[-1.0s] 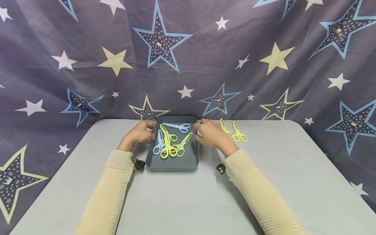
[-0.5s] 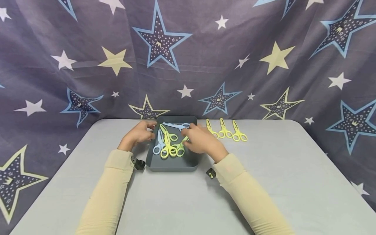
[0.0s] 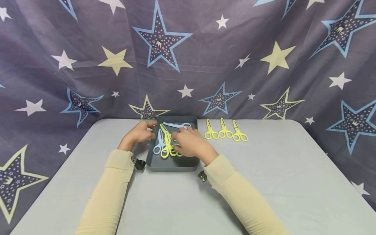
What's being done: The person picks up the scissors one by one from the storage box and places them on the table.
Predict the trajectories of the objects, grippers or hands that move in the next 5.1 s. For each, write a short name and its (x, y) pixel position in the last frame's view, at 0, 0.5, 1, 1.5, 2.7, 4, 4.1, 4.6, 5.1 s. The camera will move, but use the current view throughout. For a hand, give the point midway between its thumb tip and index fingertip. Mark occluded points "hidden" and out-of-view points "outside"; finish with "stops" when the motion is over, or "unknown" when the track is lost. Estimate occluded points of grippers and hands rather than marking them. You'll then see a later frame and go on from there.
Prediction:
yellow scissors: (168, 146) (168, 146) (168, 146) (167, 139) (169, 144) (169, 141) (169, 141) (169, 138) (174, 132)
right hand: (169, 143) (162, 147) (159, 151) (159, 153) (166, 154) (162, 149) (162, 149) (163, 147) (169, 143)

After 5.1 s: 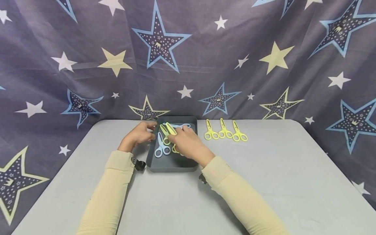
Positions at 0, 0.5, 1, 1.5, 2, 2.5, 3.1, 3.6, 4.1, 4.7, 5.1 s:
yellow scissors: (173, 133) (183, 126) (198, 121) (213, 120) (231, 120) (242, 121) (249, 123) (250, 128) (250, 129) (252, 132) (252, 132)
right hand: (169, 143) (179, 136) (192, 131) (206, 129) (223, 129) (233, 129) (241, 131) (243, 133) (243, 134) (240, 131) (233, 129)

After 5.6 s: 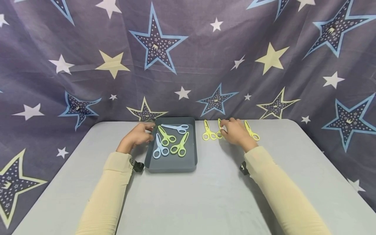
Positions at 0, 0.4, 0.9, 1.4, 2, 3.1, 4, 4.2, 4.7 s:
right hand: (216, 128) (204, 128) (192, 130) (182, 132) (172, 138) (170, 147) stops

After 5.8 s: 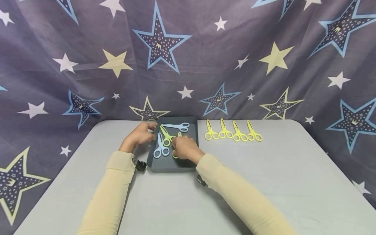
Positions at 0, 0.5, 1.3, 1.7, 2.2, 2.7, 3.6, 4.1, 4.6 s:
light green scissors: (179, 145) (179, 145) (178, 134) (183, 131) (195, 131) (208, 133) (215, 145) (215, 148) (214, 151)
right hand: (171, 151) (171, 152) (170, 144) (175, 141) (188, 142) (200, 144) (208, 154) (207, 158) (206, 158)

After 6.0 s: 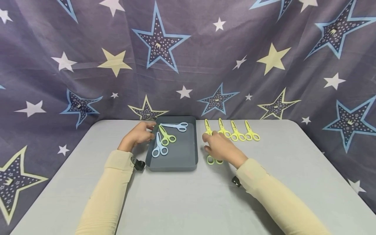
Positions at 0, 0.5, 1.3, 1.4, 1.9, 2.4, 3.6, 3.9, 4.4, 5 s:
right hand: (200, 144) (183, 135) (165, 133) (163, 133) (159, 135) (157, 140) (165, 144) (166, 144) (166, 144) (166, 140)

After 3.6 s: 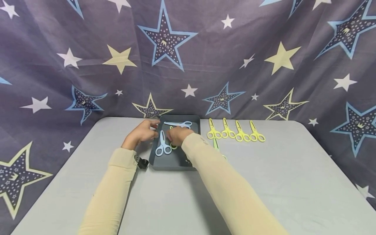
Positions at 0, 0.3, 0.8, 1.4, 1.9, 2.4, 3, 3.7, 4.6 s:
light green scissors: (173, 138) (173, 138) (175, 138) (176, 134) (177, 130) (181, 128) (185, 129) (203, 132) (222, 139)
right hand: (169, 142) (170, 143) (170, 143) (170, 139) (172, 136) (176, 137) (183, 138) (199, 143) (218, 148)

